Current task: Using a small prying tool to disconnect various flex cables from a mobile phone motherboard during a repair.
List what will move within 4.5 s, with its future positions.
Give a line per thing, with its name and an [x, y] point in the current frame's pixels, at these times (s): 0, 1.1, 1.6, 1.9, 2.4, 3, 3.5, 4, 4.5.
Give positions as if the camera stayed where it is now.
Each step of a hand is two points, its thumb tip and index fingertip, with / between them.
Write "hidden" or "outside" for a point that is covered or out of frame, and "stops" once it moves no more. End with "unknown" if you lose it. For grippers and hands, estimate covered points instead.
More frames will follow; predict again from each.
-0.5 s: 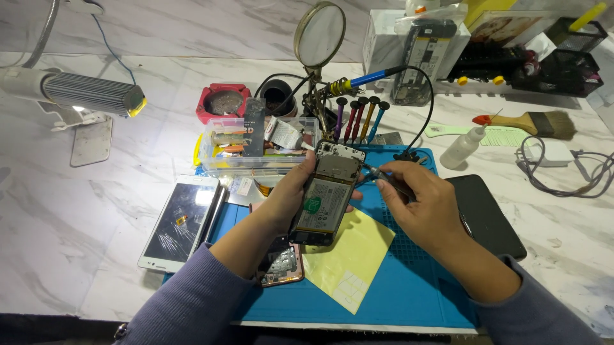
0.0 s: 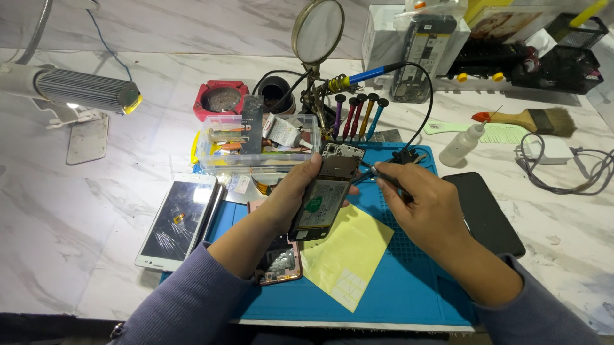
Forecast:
opened phone with exposed battery and motherboard: [325, 192] [319, 190] [333, 182] [335, 182] [335, 183] [335, 180] [336, 179] [337, 179] [332, 179]
left hand: [319, 158]/[352, 170] [340, 170]/[343, 154] [352, 180]/[346, 155] [355, 184]/[348, 155] [357, 183]/[350, 157] [353, 181]/[347, 151] [350, 178]/[346, 149] [351, 180]/[348, 154] [345, 174]/[344, 150]
right hand: [380, 178]/[377, 170] [380, 168]/[380, 174] [375, 174]/[378, 174] [390, 163]/[373, 182] [377, 171]/[372, 169] [392, 166]/[375, 172] [389, 166]/[376, 187] [389, 167]/[385, 179] [380, 183]/[395, 147]

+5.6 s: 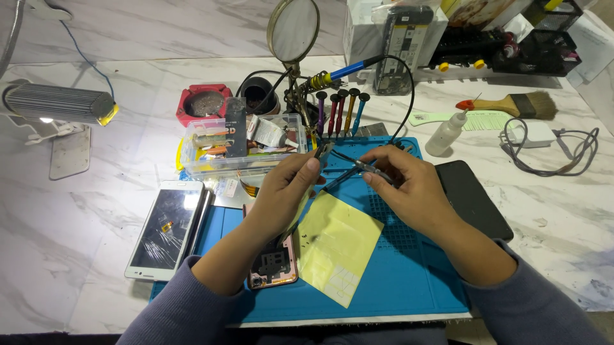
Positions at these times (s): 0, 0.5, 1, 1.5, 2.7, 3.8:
left hand: [315, 162]/[325, 157] [292, 146]/[319, 162] [298, 148]/[331, 166] [298, 154]/[331, 172] [318, 167]/[327, 152] [314, 166]/[329, 168]
right hand: [368, 174]/[362, 160] [369, 170]/[363, 159] [374, 166]/[366, 156] [371, 167]/[364, 157] [377, 160]/[357, 166] [371, 169]/[360, 171]

